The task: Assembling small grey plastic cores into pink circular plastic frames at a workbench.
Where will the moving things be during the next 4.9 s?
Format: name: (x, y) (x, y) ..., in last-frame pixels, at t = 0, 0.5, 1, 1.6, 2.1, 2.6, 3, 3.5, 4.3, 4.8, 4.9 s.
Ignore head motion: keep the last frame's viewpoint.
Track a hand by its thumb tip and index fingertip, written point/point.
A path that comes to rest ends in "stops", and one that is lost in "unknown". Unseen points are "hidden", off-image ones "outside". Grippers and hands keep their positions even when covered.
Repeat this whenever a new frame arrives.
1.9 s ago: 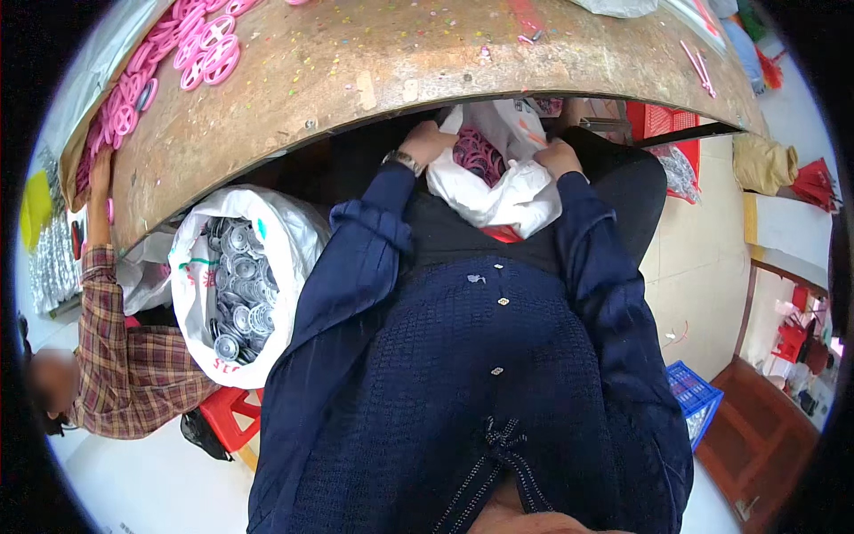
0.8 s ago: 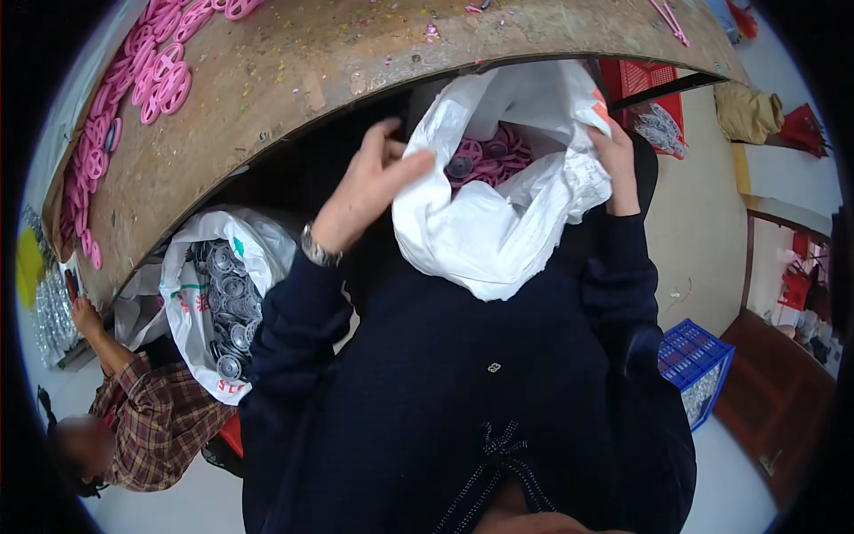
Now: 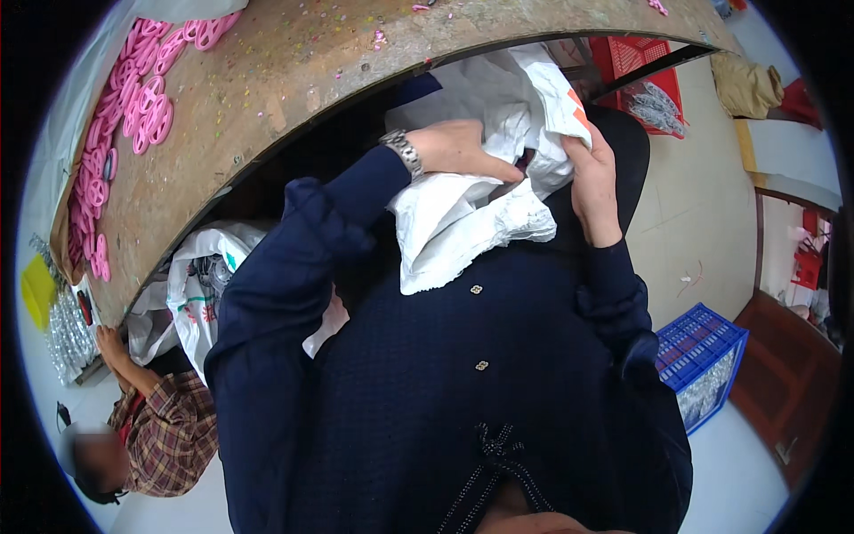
white woven sack of assembled wheels: (487, 167) (493, 170) (555, 197) (497, 194) (476, 187) (482, 181) (492, 184) (494, 186) (475, 189) (459, 186) (455, 190)
left hand: (518, 171)/(472, 136) (391, 202)/(406, 183) (444, 279)/(461, 257) (392, 228)/(389, 198) (453, 164)/(410, 165) (357, 184)/(362, 177) (375, 168)/(371, 171) (360, 152)/(353, 148) (364, 186)/(352, 165) (406, 202)/(401, 173) (375, 179)/(367, 153)
right hand: (563, 136)/(559, 111) (622, 113)/(617, 96) (650, 110)/(644, 103) (619, 101)/(606, 92) (583, 107)/(571, 94) (631, 78)/(618, 70) (652, 79)/(647, 62) (511, 221)/(496, 170) (491, 78)/(463, 52) outside outside

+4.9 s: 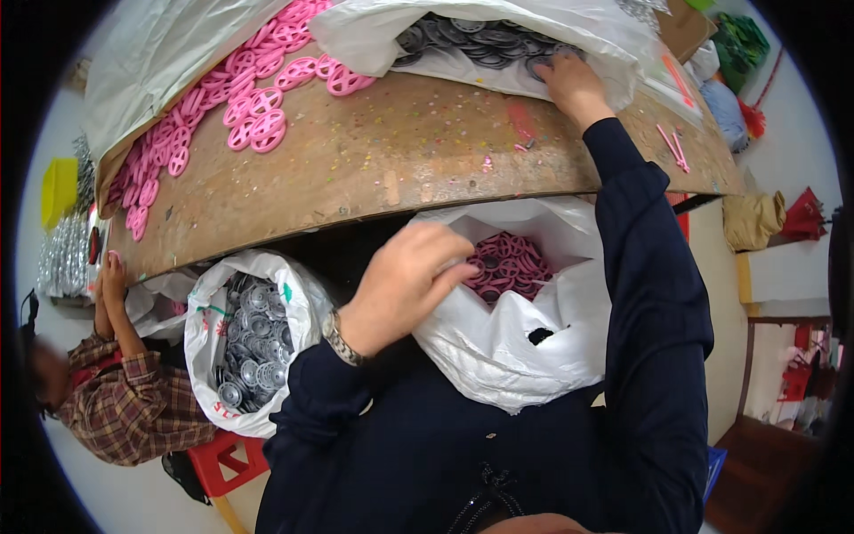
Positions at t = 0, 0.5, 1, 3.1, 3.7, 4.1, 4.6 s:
pink spoked wheel frame: hidden hidden hidden (311, 94) (315, 86) (309, 87) (382, 139)
grey plastic core disc: hidden (536, 70) (539, 78) (520, 91) (508, 93) (497, 103) (508, 103)
handful of pink wheel frames: (260, 115) (260, 115) (275, 96) (323, 115) stops
left hand: (464, 272)/(465, 250) (346, 116)/(335, 96) (319, 67)/(303, 52) (321, 106)/(314, 91) (320, 99)/(311, 96) (318, 100)/(306, 97) (374, 171)/(367, 160)
right hand: (535, 63)/(552, 64) (530, 75)/(552, 57) (534, 80)/(549, 70) (526, 82)/(536, 77) (522, 88)/(535, 86) (509, 99)/(521, 93) (525, 104)/(519, 106)

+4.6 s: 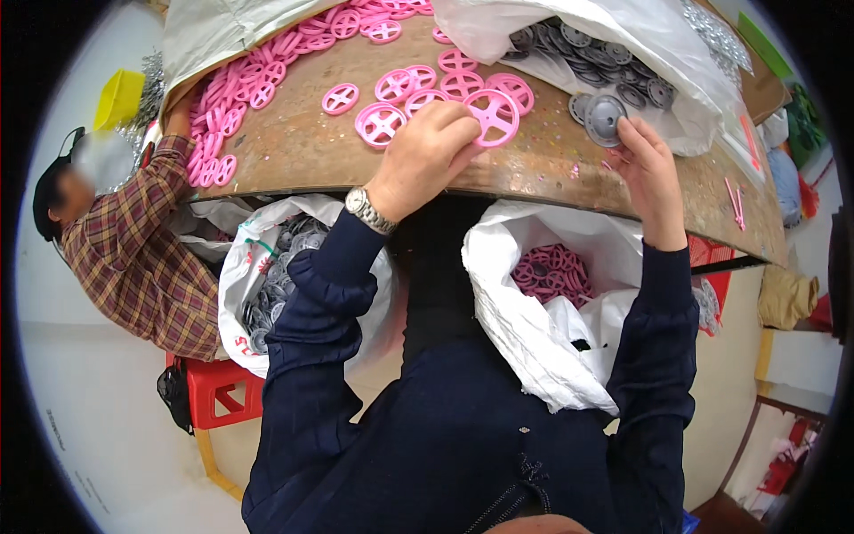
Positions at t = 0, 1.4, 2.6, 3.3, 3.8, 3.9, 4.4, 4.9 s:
pink spoked wheel frame: (491, 117) (545, 177) (552, 189) (595, 268) hidden hidden hidden hidden
grey plastic core disc: (606, 120) (544, 184) (552, 196) (593, 272) hidden hidden hidden hidden
pink spoked wheel frame: (455, 133) (455, 133) (455, 133) (455, 133) (459, 132) (464, 131) (510, 151) (535, 164)
grey plastic core disc: (582, 108) (582, 108) (582, 108) (582, 108) (583, 107) (584, 106) (597, 101) (560, 164)
left hand: (475, 145)/(473, 132) (531, 188)/(541, 171) (543, 208)/(546, 173) (490, 154)/(474, 119) (473, 145)/(452, 112) (474, 145)/(453, 107) (524, 176)/(492, 105) (513, 148)/(547, 148)
right hand: (621, 125)/(614, 126) (561, 186)/(559, 162) (562, 204)/(559, 182) (608, 271)/(604, 252) (593, 125)/(601, 111) (583, 111)/(596, 91) (595, 102)/(601, 100) (573, 156)/(559, 147)

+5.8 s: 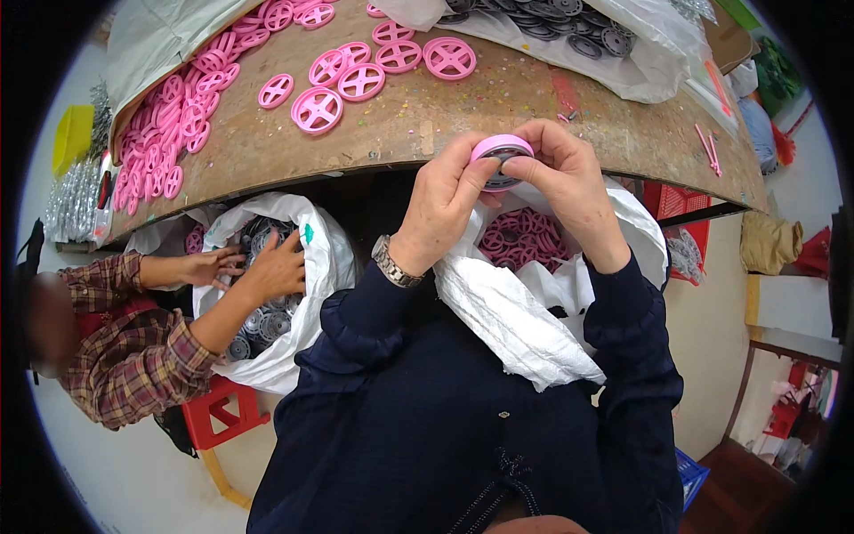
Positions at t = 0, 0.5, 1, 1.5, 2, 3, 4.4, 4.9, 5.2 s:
pink spoked wheel frame: (502, 158) (509, 150) (515, 152) (550, 224) hidden hidden hidden hidden hidden
grey plastic core disc: (502, 167) (507, 159) (514, 160) (549, 231) hidden hidden hidden hidden hidden
pink spoked wheel frame: (450, 57) (450, 57) (450, 57) (450, 57) (450, 54) (479, 95) (500, 128) (518, 137) (531, 145)
grey plastic core disc: hidden hidden hidden hidden hidden (610, 42) (524, 121) (516, 136) (526, 150)
left hand: (490, 158)/(497, 150) (502, 176)/(502, 138) (501, 176)/(501, 128) (494, 115)/(482, 70) (465, 73)/(437, 45) (487, 119)/(469, 73) (515, 153)/(499, 82) (512, 162)/(515, 92) (522, 177)/(516, 105)
right hand: (508, 164)/(507, 147) (519, 154)/(517, 139) (513, 163)/(510, 142) (565, 220)/(563, 206) (586, 55)/(590, 51) (577, 43)/(596, 43) (559, 132)/(549, 119) (549, 143)/(545, 120) (537, 149)/(528, 137)

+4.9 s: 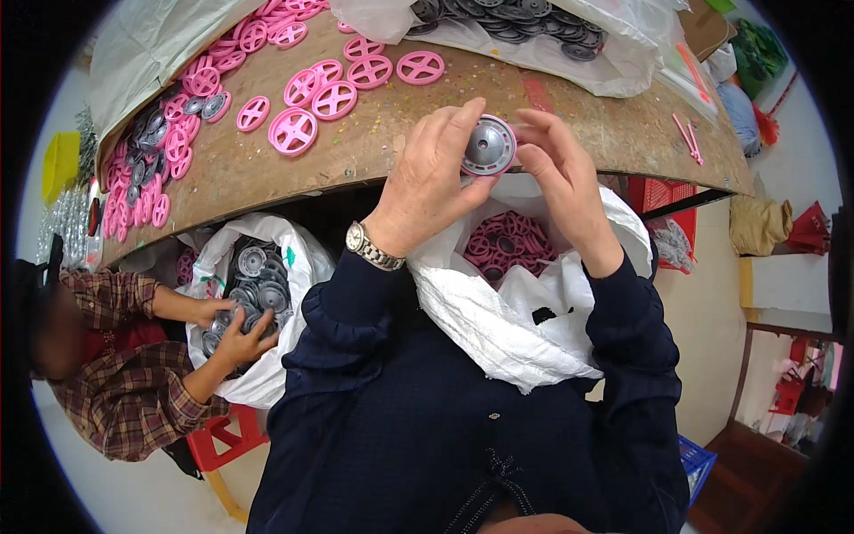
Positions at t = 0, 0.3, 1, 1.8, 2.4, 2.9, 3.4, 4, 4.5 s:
pink spoked wheel frame: (487, 146) (501, 152) (501, 162) (508, 175) hidden hidden hidden hidden hidden
grey plastic core disc: (486, 144) (497, 157) (500, 166) (507, 178) hidden hidden hidden hidden hidden
pink spoked wheel frame: (420, 67) (420, 67) (420, 67) (420, 67) (423, 66) (432, 70) (453, 108) (461, 119) (480, 117)
grey plastic core disc: hidden hidden hidden hidden hidden (578, 51) (577, 46) (566, 48) (513, 115)
left hand: (484, 170)/(481, 101) (495, 184)/(483, 113) (494, 174)/(492, 145) (494, 184)/(498, 150) (444, 83)/(421, 51) (443, 83)/(422, 49) (464, 128)/(437, 65) (472, 143)/(448, 72) (474, 126)/(467, 91)
right hand: (520, 148)/(515, 125) (508, 155)/(499, 143) (512, 161)/(504, 149) (521, 161)/(504, 163) (550, 208)/(547, 197) (587, 57)/(586, 47) (581, 50)/(587, 49) (581, 45)/(588, 46) (542, 108)/(533, 112)

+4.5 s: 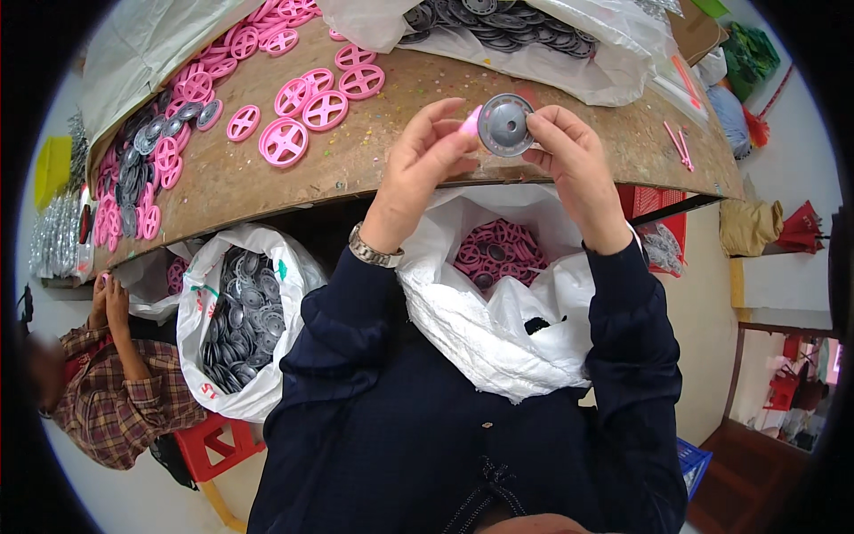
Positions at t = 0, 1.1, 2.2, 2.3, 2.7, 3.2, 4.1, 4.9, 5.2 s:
pink spoked wheel frame: (472, 128) (483, 156) (496, 178) (499, 180) (521, 248) hidden hidden hidden hidden
grey plastic core disc: (506, 125) (482, 165) (497, 185) (499, 187) (522, 253) hidden hidden hidden hidden
pink spoked wheel frame: (283, 142) (283, 142) (283, 142) (283, 142) (283, 142) (307, 130) (427, 119) (432, 115) (455, 126)
grey plastic core disc: hidden hidden hidden hidden hidden hidden (521, 33) (483, 83) (461, 130)
left hand: (467, 137)/(459, 101) (473, 165)/(483, 148) (486, 205)/(489, 163) (487, 206)/(490, 165) (359, 141)/(319, 98) (330, 134)/(282, 97) (420, 123)/(424, 109) (426, 118)/(429, 109) (453, 136)/(452, 119)
right hand: (535, 119)/(526, 122) (500, 161)/(497, 149) (498, 188)/(494, 179) (499, 189)/(495, 180) (529, 245)/(530, 231) (499, 213)/(496, 194) (513, 46)/(515, 32) (503, 76)/(505, 77) (482, 128)/(490, 125)

